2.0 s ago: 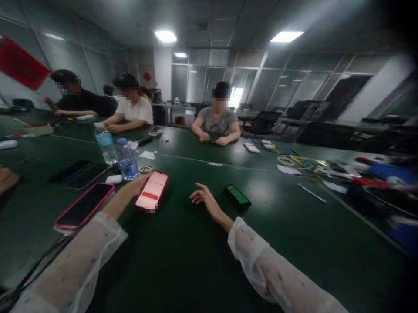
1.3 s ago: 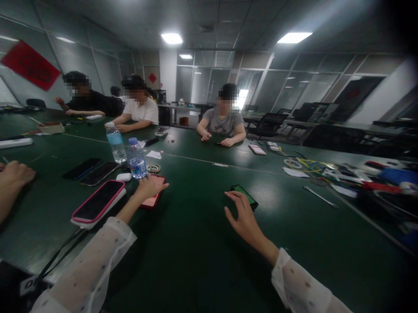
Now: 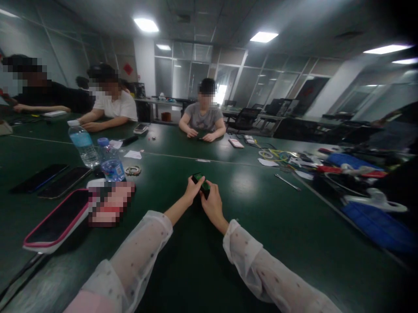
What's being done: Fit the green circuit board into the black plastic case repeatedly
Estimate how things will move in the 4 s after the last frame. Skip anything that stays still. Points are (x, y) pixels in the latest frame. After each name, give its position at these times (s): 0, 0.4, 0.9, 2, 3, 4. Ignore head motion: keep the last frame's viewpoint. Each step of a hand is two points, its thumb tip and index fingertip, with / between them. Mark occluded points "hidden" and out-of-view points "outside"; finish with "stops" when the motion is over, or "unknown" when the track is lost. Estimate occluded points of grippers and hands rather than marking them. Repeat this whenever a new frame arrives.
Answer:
green circuit board: (202, 183) (193, 178) (193, 181) (191, 181) hidden (189, 178)
black plastic case: (201, 185) (192, 180) (192, 179) (190, 180) (193, 181) (202, 174)
right hand: (204, 192)/(206, 181) (194, 185)/(198, 175) (198, 181)/(199, 179) (194, 185)/(196, 177) (197, 189)/(195, 176) (200, 184)/(209, 170)

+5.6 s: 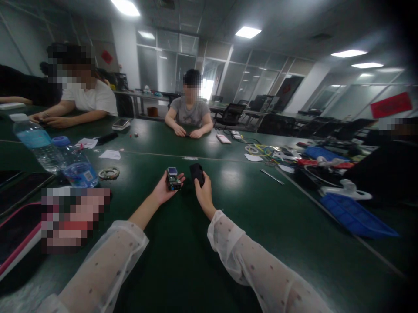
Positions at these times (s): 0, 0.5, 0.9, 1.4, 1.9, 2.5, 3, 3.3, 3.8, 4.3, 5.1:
black plastic case: (197, 176) (197, 176) (196, 176) (196, 175) (197, 175) (196, 174) (186, 176) (190, 177) (189, 177) (188, 179) (190, 181)
right hand: (197, 179)/(204, 171) (197, 179)/(203, 171) (198, 179)/(202, 172) (198, 179)/(202, 171) (198, 178)/(202, 172) (198, 178)/(202, 171) (189, 182)/(192, 172) (192, 181)/(196, 172) (192, 180)/(194, 174) (190, 182)/(191, 175) (195, 182)/(194, 178)

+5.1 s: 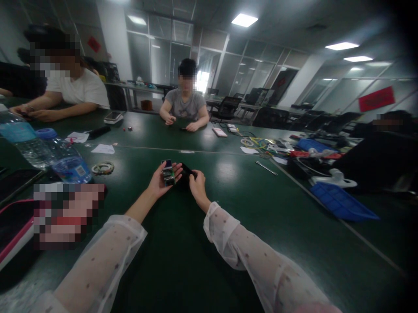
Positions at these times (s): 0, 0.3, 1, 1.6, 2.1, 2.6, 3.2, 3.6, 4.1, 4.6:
green circuit board: (168, 173) (169, 173) (172, 174) (197, 158) (195, 166) (193, 170) (191, 168) (194, 162) (178, 168) (160, 169)
black plastic case: (187, 174) (188, 174) (188, 174) (188, 174) (183, 175) (179, 172) (175, 172) (178, 176) stops
left hand: (167, 163)/(176, 163) (167, 163)/(176, 162) (171, 166)/(181, 163) (164, 162)/(168, 163) (181, 177)/(177, 164) (179, 171)/(172, 162) (174, 166)/(170, 160) (180, 169)/(171, 162) (163, 161)/(173, 161) (154, 159)/(171, 159)
right hand: (192, 175)/(191, 171) (192, 175)/(194, 168) (174, 182)/(179, 171) (199, 159)/(198, 157) (196, 166)/(196, 164) (195, 168)/(193, 170) (191, 167)/(189, 167) (195, 161)/(194, 160) (178, 168)/(175, 167) (161, 170)/(163, 163)

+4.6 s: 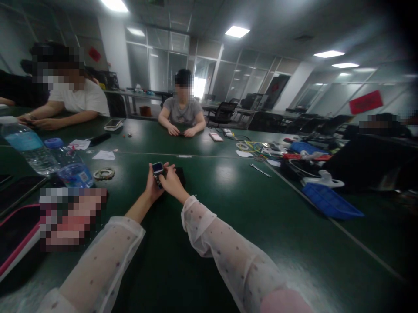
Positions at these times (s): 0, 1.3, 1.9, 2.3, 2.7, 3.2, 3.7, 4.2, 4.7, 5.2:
green circuit board: (159, 174) (163, 176) (167, 177) (166, 176) (166, 177) (165, 176) (164, 176) (167, 176) (171, 176) (170, 177)
black plastic case: (178, 177) (185, 168) (180, 167) (177, 170) (178, 172) (186, 168) (189, 167) (181, 169) (177, 170) (175, 171)
left hand: (152, 164)/(168, 164) (157, 166)/(166, 168) (161, 166)/(171, 169) (161, 166)/(171, 168) (162, 166)/(173, 168) (159, 166)/(169, 166) (157, 167)/(168, 167) (161, 168)/(169, 167) (170, 169)/(173, 169) (171, 166)/(171, 169)
right hand: (160, 175)/(161, 168) (187, 176)/(189, 169) (190, 173)/(187, 171) (182, 176)/(186, 169) (181, 176)/(185, 168) (190, 169)/(191, 167) (194, 168)/(190, 166) (187, 171)/(186, 167) (182, 173)/(183, 166) (180, 172)/(180, 166)

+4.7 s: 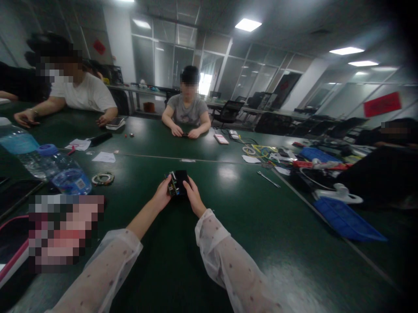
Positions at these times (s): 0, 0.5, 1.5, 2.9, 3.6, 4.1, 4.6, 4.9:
green circuit board: (173, 184) (172, 186) (174, 181) (185, 186) stops
black plastic case: (180, 183) (178, 184) (173, 183) (179, 175) (168, 180) (171, 183) stops
left hand: (173, 176)/(175, 176) (174, 174)/(174, 176) (170, 174)/(174, 175) (182, 178)/(177, 162) (166, 174)/(169, 175) (172, 179)/(169, 172) (179, 180)/(172, 170) (179, 180)/(170, 171)
right hand: (185, 182)/(186, 174) (183, 182)/(184, 174) (180, 182)/(178, 181) (189, 180)/(183, 178) (189, 180)/(182, 177) (189, 179)/(182, 177) stops

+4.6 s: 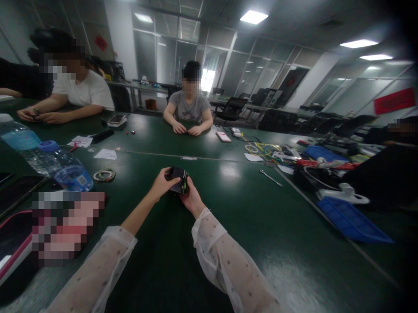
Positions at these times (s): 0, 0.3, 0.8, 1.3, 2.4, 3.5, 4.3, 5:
green circuit board: (184, 183) (184, 182) (183, 184) (180, 185) (168, 178) hidden (186, 183) (185, 183)
black plastic case: (175, 180) (175, 180) (175, 180) (174, 182) (167, 180) (180, 181) (181, 176) (159, 181)
left hand: (180, 178)/(172, 168) (180, 178)/(171, 168) (179, 180)/(171, 168) (177, 179)/(170, 172) (169, 179)/(172, 174) (184, 182)/(178, 173) (183, 177)/(180, 167) (158, 173)/(164, 175)
right hand: (187, 178)/(185, 174) (186, 178)/(186, 174) (185, 178)/(186, 173) (187, 175)/(178, 172) (192, 176)/(185, 172) (185, 177)/(176, 177) (189, 178)/(182, 175) (190, 178)/(181, 174)

